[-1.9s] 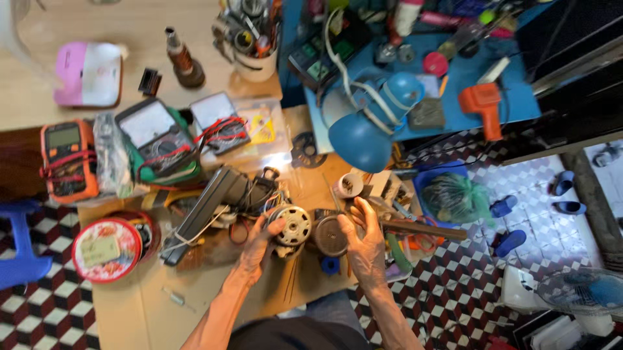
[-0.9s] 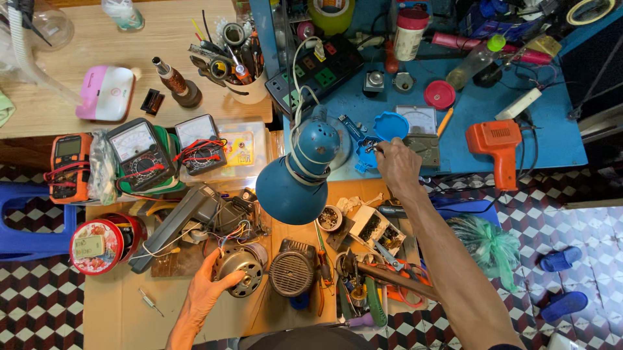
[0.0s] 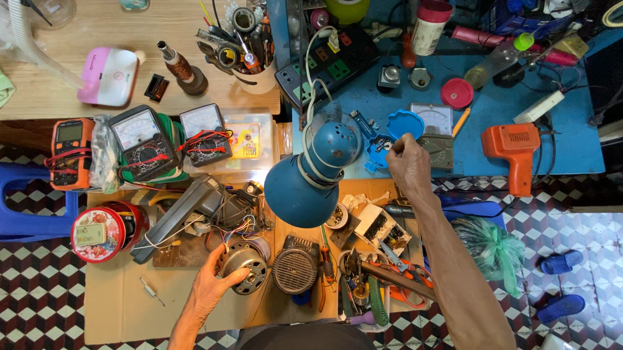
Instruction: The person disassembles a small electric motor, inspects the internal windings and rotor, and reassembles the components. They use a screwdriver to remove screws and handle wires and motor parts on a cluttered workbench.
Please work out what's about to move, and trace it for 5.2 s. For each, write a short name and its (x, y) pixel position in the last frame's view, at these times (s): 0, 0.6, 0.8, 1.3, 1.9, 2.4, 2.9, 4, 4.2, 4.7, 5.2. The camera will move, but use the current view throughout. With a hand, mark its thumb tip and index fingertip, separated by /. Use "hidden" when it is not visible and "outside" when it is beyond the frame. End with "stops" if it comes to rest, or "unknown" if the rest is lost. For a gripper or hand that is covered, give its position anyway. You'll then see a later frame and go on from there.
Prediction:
left hand: (245, 271)/(227, 245) (245, 272)/(227, 246) (246, 271)/(227, 245) (247, 271)/(227, 245) (247, 271)/(225, 245) (247, 270)/(225, 243) (250, 266)/(228, 240) (225, 269)/(229, 244) (228, 275)/(221, 245) (217, 265)/(232, 241) (217, 261)/(238, 241)
right hand: (391, 151)/(393, 148) (390, 148)/(390, 144) (393, 145)/(394, 141) (407, 157)/(400, 149) (402, 151)/(401, 148) (389, 154)/(390, 150) (389, 146)/(396, 151) (263, 246)/(263, 242) (250, 248)/(249, 243) stops

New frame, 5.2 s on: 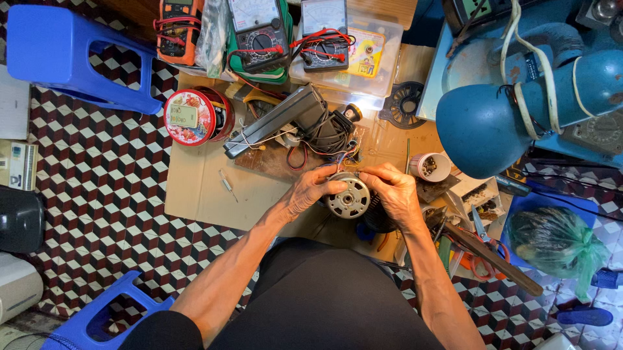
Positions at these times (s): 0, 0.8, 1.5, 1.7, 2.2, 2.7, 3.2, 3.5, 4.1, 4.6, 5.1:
round metal electric motor: (347, 194) (341, 194) (331, 191) (331, 192) (326, 197) (331, 200) (330, 203) (329, 204) (331, 203) stops
left hand: (342, 187)/(350, 171) (336, 190)/(341, 166) (329, 192)/(331, 165) (330, 197)/(332, 167) (326, 209)/(330, 176) (335, 205)/(334, 176) (346, 189)/(334, 177) (345, 190)/(332, 176) (346, 187)/(338, 172) (345, 187)/(344, 181) (344, 187)/(340, 180)
right hand: (364, 180)/(361, 173) (368, 171)/(369, 167) (353, 168)/(354, 172) (355, 169)/(355, 173) (351, 173)/(349, 178) (355, 173)/(351, 178) (347, 175)/(347, 180) (344, 176)/(344, 182) (351, 172)/(349, 180) (357, 177)/(349, 182) (359, 175)/(348, 178)

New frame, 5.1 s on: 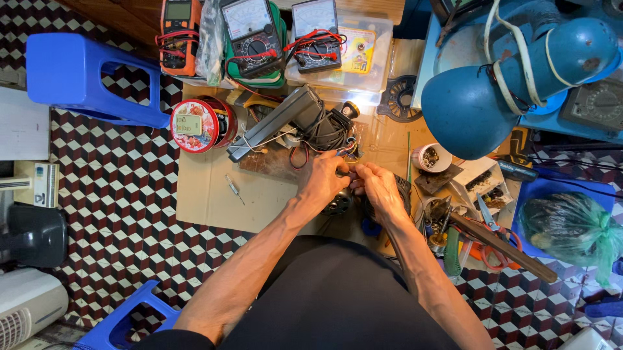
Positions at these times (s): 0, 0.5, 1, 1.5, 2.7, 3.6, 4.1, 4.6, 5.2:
round metal electric motor: (338, 199) (337, 197) (336, 199) (322, 213) (305, 214) (320, 212) (315, 212) stops
screwdriver with orange and grey handle: hidden (400, 197) (400, 197) (400, 197) (400, 197) (394, 200) (396, 206) (405, 231) (341, 258)
left hand: (346, 180)/(342, 174) (347, 176)/(342, 174) (344, 177)/(341, 169) (335, 192)/(331, 186) (320, 199)/(318, 193) (335, 196)/(332, 192) (329, 197)/(328, 192) (326, 194)/(324, 188) (321, 191)/(321, 189)
right hand: (360, 167)/(350, 171) (361, 162)/(358, 164) (360, 165)/(358, 166) (360, 187)/(355, 182) (341, 244)/(340, 241) (392, 220)/(398, 215) (391, 221)/(401, 223) (408, 243)/(421, 242) (351, 292)/(363, 277)

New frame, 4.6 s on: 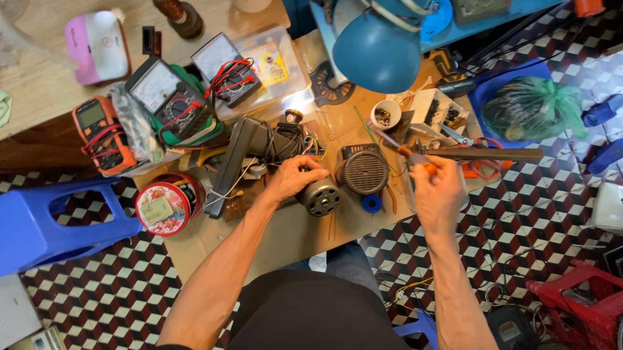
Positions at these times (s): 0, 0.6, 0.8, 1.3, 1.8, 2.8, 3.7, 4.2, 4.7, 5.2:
screwdriver with orange and grey handle: (411, 156) (371, 209) (372, 212) (368, 213) (369, 217) (365, 215) (349, 213) (355, 204) (354, 203) (362, 204)
right hand: (419, 163)/(429, 156) (398, 233)/(400, 215) (398, 236)/(401, 219) (394, 236)/(395, 220) (396, 239)/(396, 225) (384, 237)/(389, 220) (354, 220)/(371, 209) (365, 206)/(380, 198) (363, 207)/(379, 199) (381, 202)/(389, 198)

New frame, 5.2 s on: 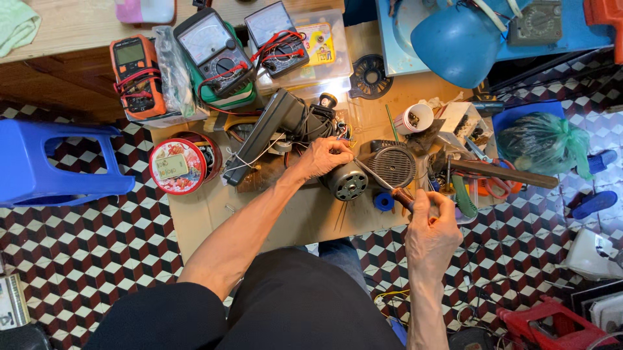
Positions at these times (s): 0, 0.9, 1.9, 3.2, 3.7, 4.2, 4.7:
round metal electric motor: (347, 181) (345, 180) (346, 183) (358, 161) (347, 158) (364, 145) (376, 135)
dark grey fan base with wrapped cord: (273, 126) (273, 126) (273, 126) (273, 126) (282, 113) (289, 110) (291, 107)
screwdriver with orange and grey handle: (398, 194) (396, 200) (394, 202) hidden (424, 185) hidden hidden
left hand: (350, 158)/(350, 156) (351, 156)/(351, 157) (353, 156)/(350, 158) (311, 189)/(307, 177) (298, 158)/(277, 137) (264, 148)/(246, 126) (265, 146)/(249, 125)
right hand: (418, 195)/(423, 193) (403, 211)/(416, 202) (396, 212)/(406, 208) (398, 169)/(414, 140) (342, 183)/(356, 136) (366, 155)/(379, 128) (393, 133)/(389, 122)

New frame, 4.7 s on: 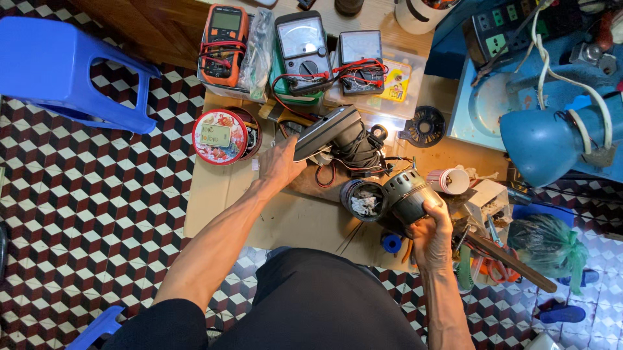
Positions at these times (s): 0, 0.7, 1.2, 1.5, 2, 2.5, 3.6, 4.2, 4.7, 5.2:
round metal electric motor: (411, 197) (423, 189) (403, 187) (359, 199) (306, 196) (280, 185) (254, 191) (232, 216) (140, 264) (140, 264)
dark grey fan base with wrapped cord: (338, 134) (308, 132) (296, 150) (260, 182) (219, 215) (221, 205) (212, 227) (192, 263) (80, 313) (80, 313)
left hand: (302, 162)/(296, 137) (285, 179)/(272, 163) (286, 202)/(270, 189) (258, 231)/(238, 221) (231, 257)/(218, 257) (243, 235)/(233, 240) (268, 234)/(242, 242) (265, 263)/(242, 263) outside/(107, 337) (11, 319)/(29, 305)
right hand: (429, 204)/(426, 190) (451, 202)/(443, 197) (435, 200)/(417, 175) (380, 208)/(369, 181) (318, 200)/(312, 178) (282, 192)/(285, 167) (263, 202)/(257, 171) (242, 234)/(239, 201) (87, 331)/(75, 299) (10, 348)/(28, 316)

